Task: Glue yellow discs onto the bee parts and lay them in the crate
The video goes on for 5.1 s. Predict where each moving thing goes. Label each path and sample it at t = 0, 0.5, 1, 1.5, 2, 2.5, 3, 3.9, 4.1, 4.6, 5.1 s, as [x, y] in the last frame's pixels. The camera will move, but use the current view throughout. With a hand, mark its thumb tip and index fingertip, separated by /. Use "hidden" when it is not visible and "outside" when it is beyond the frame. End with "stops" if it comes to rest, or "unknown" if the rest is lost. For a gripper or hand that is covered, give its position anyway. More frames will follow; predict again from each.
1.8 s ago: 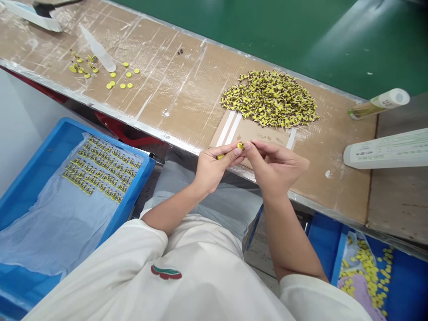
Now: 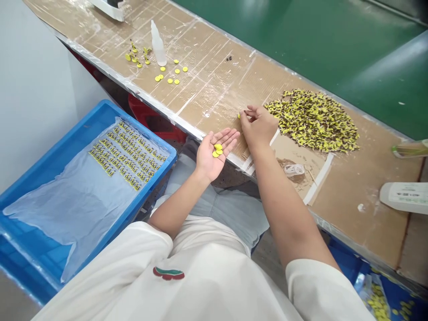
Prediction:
handful of yellow discs: [217, 151] [220, 151] [226, 157] [241, 166] hidden hidden hidden hidden [254, 160] stops
yellow disc: hidden hidden [231, 149] [259, 157] [273, 165] [266, 148] [269, 148] stops
yellow and brown bee part: hidden hidden hidden hidden hidden hidden hidden [313, 150] [310, 150] [316, 141] [324, 160]
left hand: [215, 131]/[230, 130] [213, 131]/[231, 128] [226, 134]/[245, 135] [253, 154]/[261, 150] [271, 163]/[276, 159] [265, 152]/[270, 144] [268, 150]/[272, 143] stops
right hand: [243, 113]/[247, 107] [236, 137]/[240, 128] [233, 153]/[240, 141] [258, 161]/[271, 151] [272, 172]/[279, 163] [302, 145]/[306, 141] [321, 143]/[318, 139] [320, 153]/[314, 150] [314, 155]/[311, 149] [322, 140]/[323, 137] [326, 163]/[330, 158]

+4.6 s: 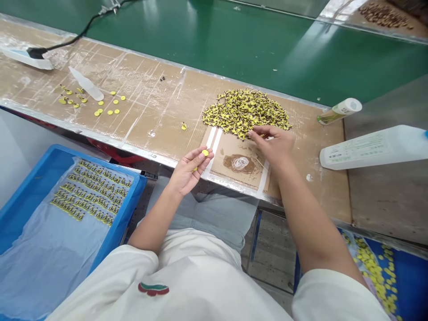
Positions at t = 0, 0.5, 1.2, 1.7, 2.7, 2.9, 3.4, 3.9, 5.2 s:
handful of yellow discs: [195, 169] [198, 170] [203, 173] [202, 174] [205, 178] [206, 179] hidden hidden [208, 177]
yellow disc: [205, 152] [207, 153] [213, 157] [213, 158] [214, 159] [218, 162] [225, 167] stops
yellow and brown bee part: [249, 135] [261, 149] [246, 161] [243, 162] [250, 162] [256, 161] [247, 167] [232, 169] [228, 171]
left hand: [205, 156]/[206, 147] [207, 157]/[208, 148] [213, 160]/[214, 153] [212, 160]/[215, 154] [214, 163]/[215, 155] [216, 164]/[219, 157] [224, 169]/[227, 161] [224, 171]/[227, 163] [224, 173]/[226, 164]
right hand: [251, 133]/[254, 129] [263, 151]/[265, 145] [249, 163]/[252, 159] [247, 163]/[250, 160] [253, 162]/[257, 157] [260, 161]/[264, 156] [251, 168]/[257, 163] [238, 171]/[243, 166] [234, 173]/[238, 168]

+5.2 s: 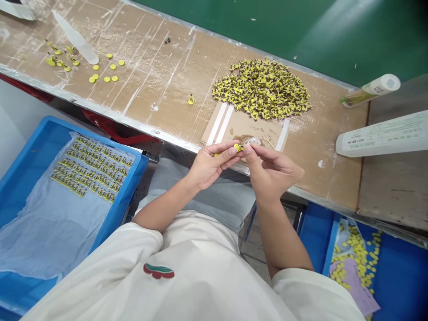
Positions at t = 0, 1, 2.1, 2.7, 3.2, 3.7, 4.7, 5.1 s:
handful of yellow discs: [217, 155] [213, 154] [195, 149] [185, 149] [178, 147] [179, 147] [169, 145] [173, 146]
yellow disc: [237, 147] [232, 145] [214, 137] [204, 135] [195, 131] [187, 119] [194, 106] [194, 106]
yellow and brown bee part: [241, 148] [234, 146] [215, 137] [206, 135] [196, 131] [190, 117] [195, 102] [195, 102]
left hand: [236, 150]/[238, 142] [232, 148]/[234, 140] [213, 141]/[211, 138] [203, 139]/[200, 138] [194, 136]/[192, 134] [178, 127]/[181, 123] [164, 129]/[172, 123] [166, 128]/[179, 123]
right hand: [248, 150]/[253, 145] [240, 146]/[244, 142] [218, 136]/[223, 132] [207, 132]/[212, 130] [196, 130]/[200, 128] [189, 113]/[195, 109] [191, 107]/[198, 96] [180, 151]/[180, 143]

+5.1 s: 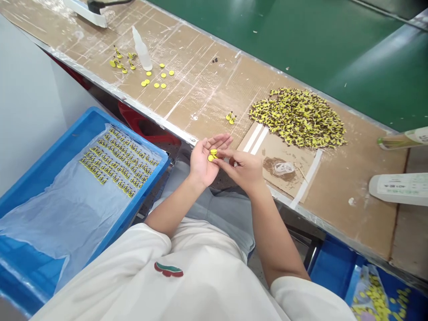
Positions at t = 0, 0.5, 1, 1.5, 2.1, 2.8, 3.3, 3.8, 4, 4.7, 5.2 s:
handful of yellow discs: [212, 156] [222, 161] [237, 172] hidden hidden hidden hidden hidden hidden hidden hidden
yellow disc: [213, 152] [237, 156] [251, 158] [246, 149] [249, 149] [251, 148] [255, 149] [255, 154] stops
yellow and brown bee part: hidden hidden hidden hidden [294, 142] [317, 158] [316, 161] [298, 168] stops
left hand: [209, 139]/[223, 136] [231, 147]/[239, 144] [250, 157]/[250, 151] [246, 152]/[247, 143] [250, 152]/[249, 146] [250, 151]/[251, 143] [253, 154]/[256, 145] stops
right hand: [217, 162]/[217, 154] [242, 156]/[247, 153] [256, 171]/[261, 162] [292, 147]/[298, 142] [295, 146]/[300, 142] [318, 162]/[318, 157] [322, 164]/[328, 157] [301, 171]/[306, 167] stops

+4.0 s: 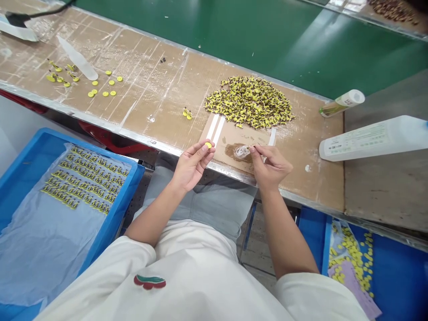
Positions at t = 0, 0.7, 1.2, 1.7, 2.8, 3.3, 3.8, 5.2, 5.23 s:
yellow disc: [209, 144] [209, 145] [209, 145] [212, 147] [222, 156] [221, 155] [220, 157] [205, 148] [204, 148]
yellow and brown bee part: [249, 150] [249, 150] [249, 150] [263, 149] [227, 155] [224, 155] [223, 156] [207, 149] [206, 149]
left hand: [207, 147]/[209, 141] [207, 148]/[209, 141] [207, 148]/[208, 139] [209, 149]/[211, 142] [221, 157]/[224, 150] [220, 158]/[223, 150] [219, 158]/[220, 151] [206, 152]/[207, 146] [205, 152]/[206, 146]
right hand: [252, 151]/[253, 148] [254, 150]/[255, 145] [254, 150]/[254, 146] [268, 147]/[269, 145] [233, 155]/[239, 150] [230, 157]/[235, 152] [227, 157]/[233, 152] [211, 148]/[214, 143] [209, 148]/[213, 143]

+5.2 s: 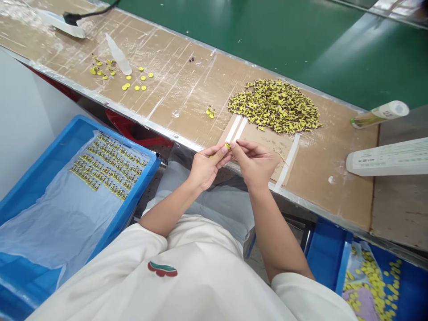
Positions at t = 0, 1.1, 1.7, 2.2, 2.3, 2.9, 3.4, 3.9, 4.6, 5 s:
handful of yellow discs: hidden hidden [202, 152] [199, 154] [198, 154] [190, 151] [191, 152] [205, 154] [214, 154] hidden
yellow disc: [227, 145] [216, 142] [215, 142] [213, 135] [214, 130] [215, 124] [215, 120] stops
yellow and brown bee part: [229, 146] [217, 142] [216, 142] [215, 134] [217, 129] [217, 121] [217, 116] stops
yellow disc: hidden hidden hidden hidden [199, 151] [191, 148] [193, 148] [213, 152] [218, 145] [222, 141]
left hand: [229, 149]/[230, 143] [218, 145]/[219, 140] [218, 144]/[214, 144] [205, 137]/[210, 135] [197, 135]/[209, 134] [185, 136]/[199, 132] [184, 134]/[199, 131] [201, 140]/[210, 139] [217, 142]/[218, 139] [220, 144]/[222, 137]
right hand: [233, 145]/[236, 141] [221, 143]/[224, 139] [221, 141]/[224, 138] [220, 132]/[223, 129] [222, 126]/[224, 124] [216, 118]/[218, 114] [198, 153]/[199, 143] [214, 153]/[219, 146] [263, 147]/[267, 141] [259, 133]/[262, 126]

